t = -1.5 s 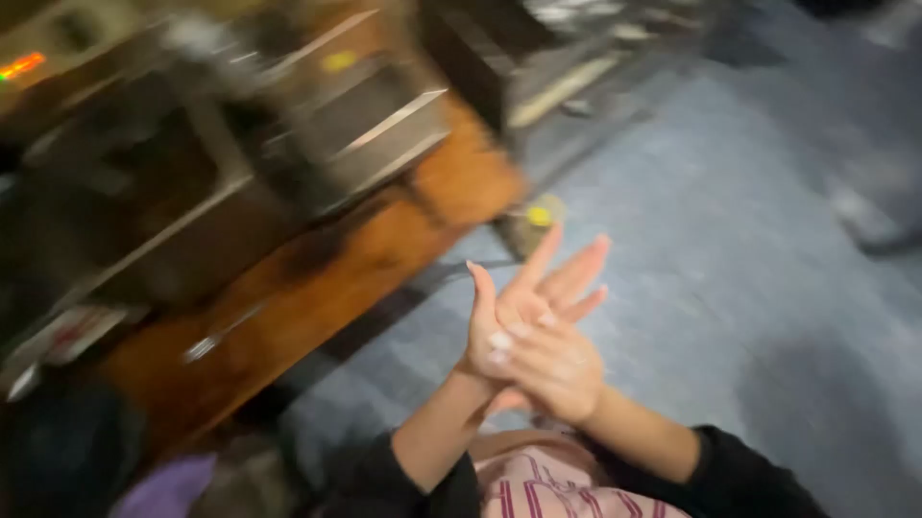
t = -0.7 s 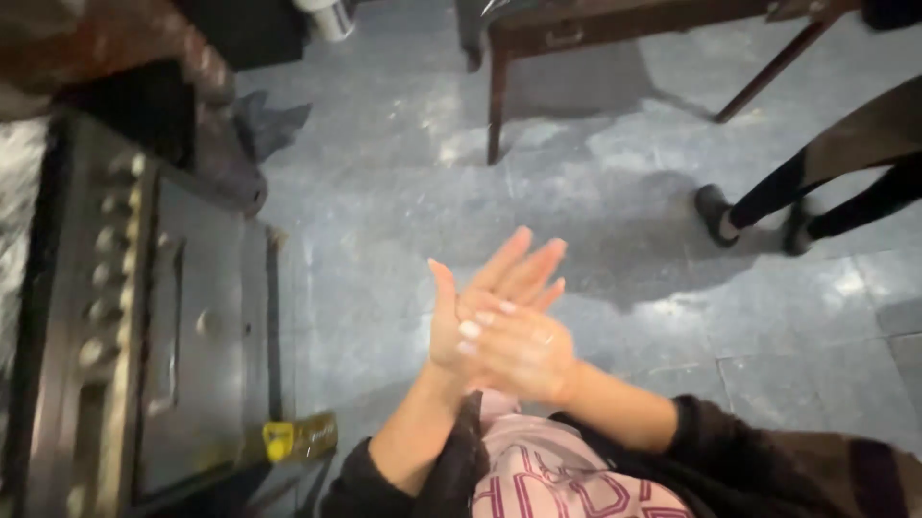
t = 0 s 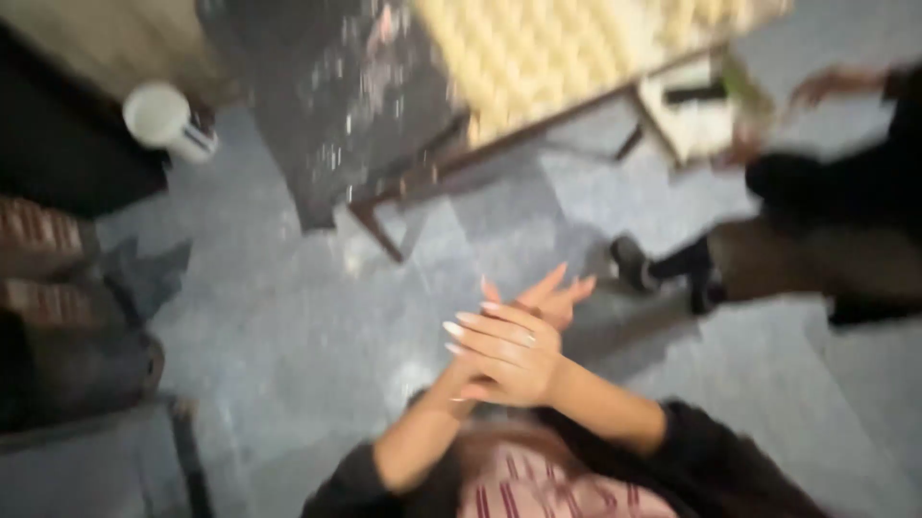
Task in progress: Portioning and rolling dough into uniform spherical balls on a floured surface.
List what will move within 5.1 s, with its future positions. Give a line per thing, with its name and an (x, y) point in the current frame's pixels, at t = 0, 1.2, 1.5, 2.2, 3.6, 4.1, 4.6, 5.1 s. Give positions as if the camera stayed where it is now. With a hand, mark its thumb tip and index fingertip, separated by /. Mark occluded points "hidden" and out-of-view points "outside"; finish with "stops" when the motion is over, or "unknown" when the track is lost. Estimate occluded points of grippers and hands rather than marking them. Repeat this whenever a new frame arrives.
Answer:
pale dough ball: hidden hidden hidden outside (612, 79) (627, 69) (634, 56) (653, 56)
left hand: (491, 274)/(575, 268) (607, 4)/outside (609, 37)/(590, 20) (618, 50)/(609, 45) (621, 44)/(607, 41) (639, 31)/(615, 26) (639, 24)/(618, 15) (631, 0)/outside
right hand: (452, 389)/(454, 343) outside outside outside (621, 79)/(625, 70) (635, 70)/(641, 59) (636, 60)/(642, 40) (632, 61)/(637, 35)

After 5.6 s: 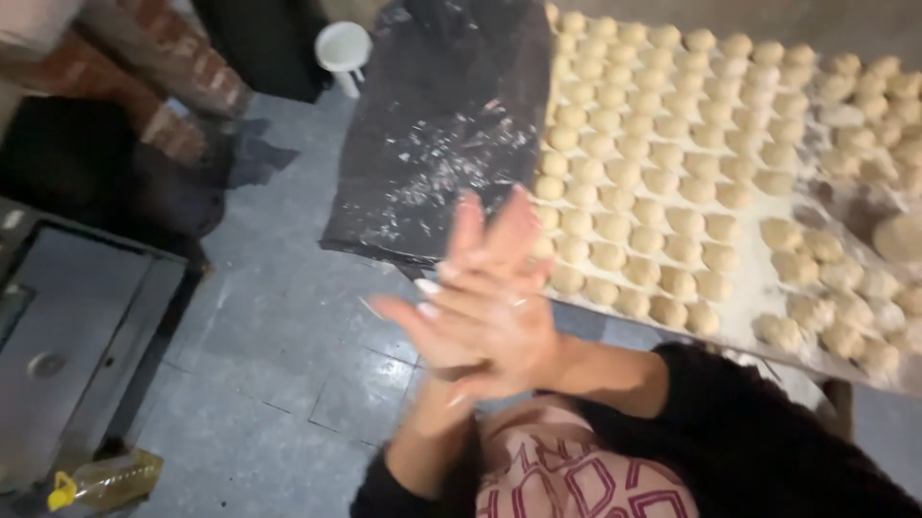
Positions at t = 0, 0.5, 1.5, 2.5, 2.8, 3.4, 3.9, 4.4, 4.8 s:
pale dough ball: hidden hidden (684, 287) (788, 203) (790, 175) (771, 129) (697, 218) stops
pale dough ball: hidden hidden hidden hidden (864, 123) (864, 123) (864, 123) (697, 275) outside
left hand: (387, 287)/(466, 195) (441, 262)/(563, 226) (654, 261)/(631, 204) (551, 298)/(539, 274) (549, 310)/(535, 288) (536, 347)/(530, 333) (541, 356)/(534, 343) (593, 330)/(566, 294) (650, 311)/(646, 277)
right hand: (442, 385)/(434, 297) (455, 384)/(452, 333) (615, 274)/(613, 231) (738, 242)/(749, 228) (739, 210)/(751, 192) (712, 173)/(722, 153) (715, 184)/(728, 159) (631, 311)/(625, 300) (640, 361)/(644, 343)

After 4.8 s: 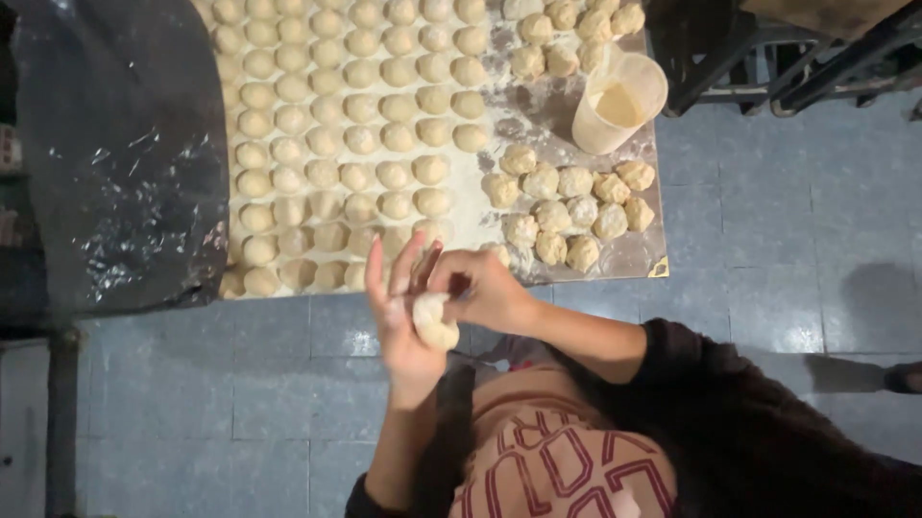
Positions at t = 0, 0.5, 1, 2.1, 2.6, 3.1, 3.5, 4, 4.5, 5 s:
pale dough ball: (434, 321) (408, 373) (336, 443) (321, 397) (306, 388) hidden hidden hidden (435, 359) (497, 152)
left hand: (393, 279)/(399, 240) (369, 322)/(382, 258) (340, 349)/(334, 314) (349, 324)/(368, 315) (296, 309)/(332, 296) outside/(172, 411) (323, 358)/(351, 289) (329, 289)/(435, 231) (370, 384)/(404, 304) (385, 354)/(371, 336)
right hand: (440, 313)/(437, 295) (426, 316)/(431, 300) (402, 342)/(407, 333) (393, 334)/(381, 350) (375, 371)/(363, 357) (352, 464)/(323, 415) (412, 411)/(386, 365) (481, 349)/(431, 330) (415, 379)/(408, 314) (495, 208)/(493, 154)

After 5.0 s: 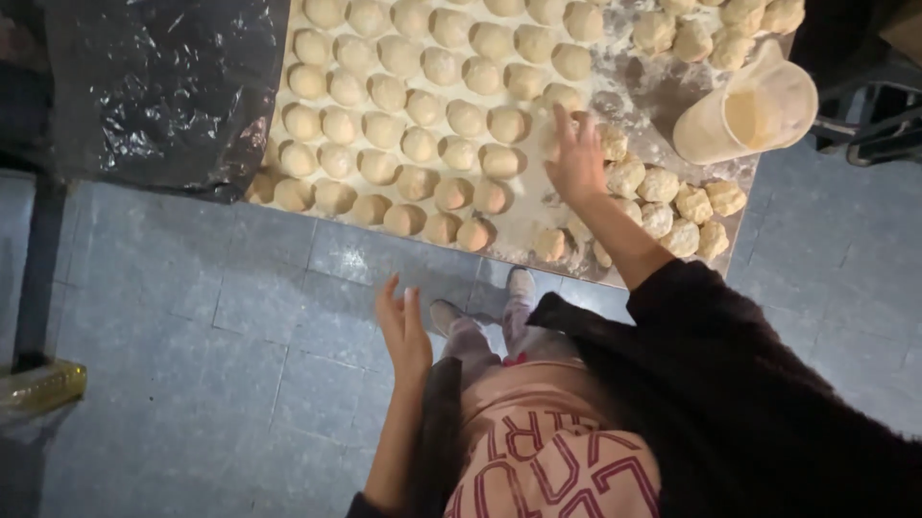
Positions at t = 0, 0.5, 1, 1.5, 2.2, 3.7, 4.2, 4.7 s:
pale dough ball: (563, 101) (488, 149) stops
pale dough ball: (584, 172) (578, 160) (416, 397) outside outside outside hidden hidden
left hand: (410, 296)/(396, 276) (410, 316)/(399, 299) (420, 381)/(382, 357) outside outside outside outside outside
right hand: (546, 163)/(559, 103) (569, 168)/(573, 144) (456, 360)/(446, 354) outside outside outside outside outside

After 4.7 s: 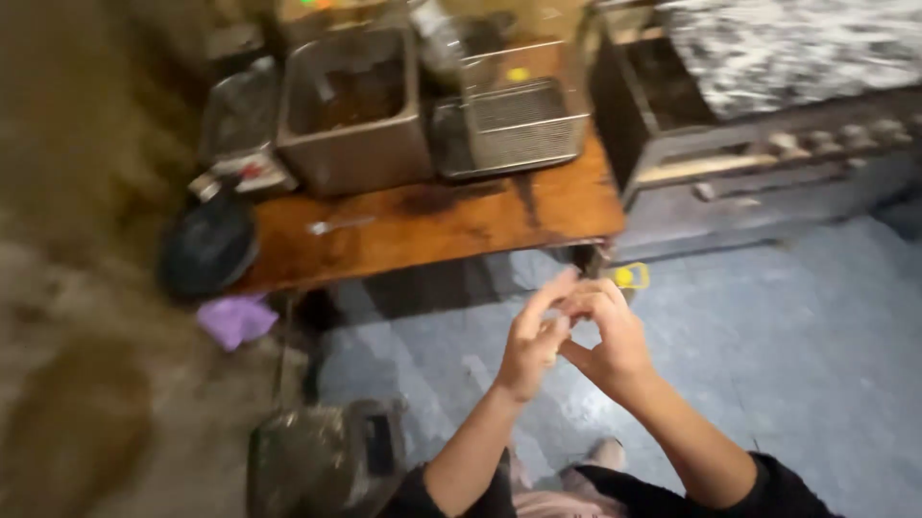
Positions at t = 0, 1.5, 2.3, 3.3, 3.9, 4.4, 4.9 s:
left hand: (576, 310)/(586, 286) outside unknown
right hand: (559, 332)/(571, 323) outside outside outside outside outside outside

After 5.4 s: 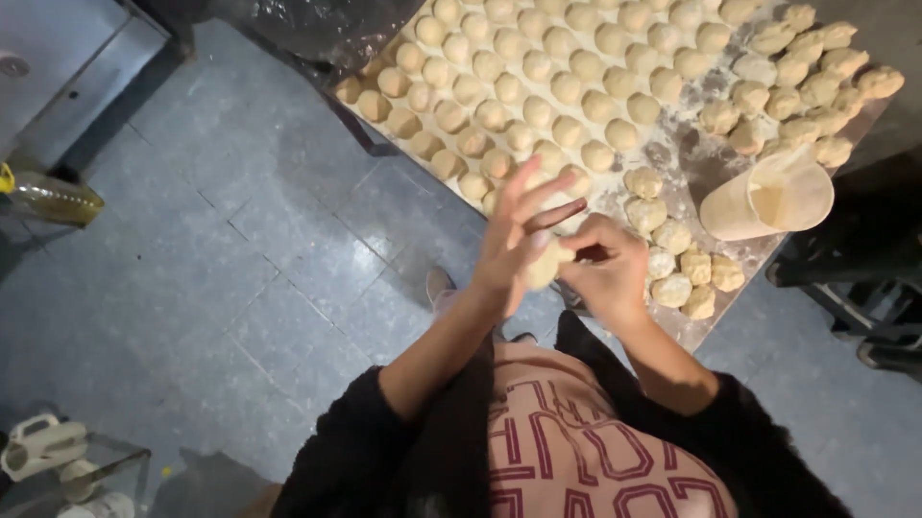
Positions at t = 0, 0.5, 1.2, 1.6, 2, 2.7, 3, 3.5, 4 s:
pale dough ball: (545, 262) (526, 261) (503, 251) hidden hidden hidden hidden hidden hidden
left hand: (556, 212)/(554, 151) (525, 219)/(527, 176) (528, 227)/(533, 223) (552, 158)/(555, 165) (479, 250)/(551, 155) (497, 224)/(564, 277) (493, 204)/(604, 198) (505, 193)/(618, 179) (507, 278)/(640, 178)
right hand: (541, 268)/(553, 256) (523, 267)/(541, 251) (517, 255)/(520, 252) (543, 223)/(542, 223) (512, 339)/(524, 262) (463, 353)/(473, 300) (488, 316)/(487, 269) (502, 311)/(510, 271) (476, 365)/(466, 316)

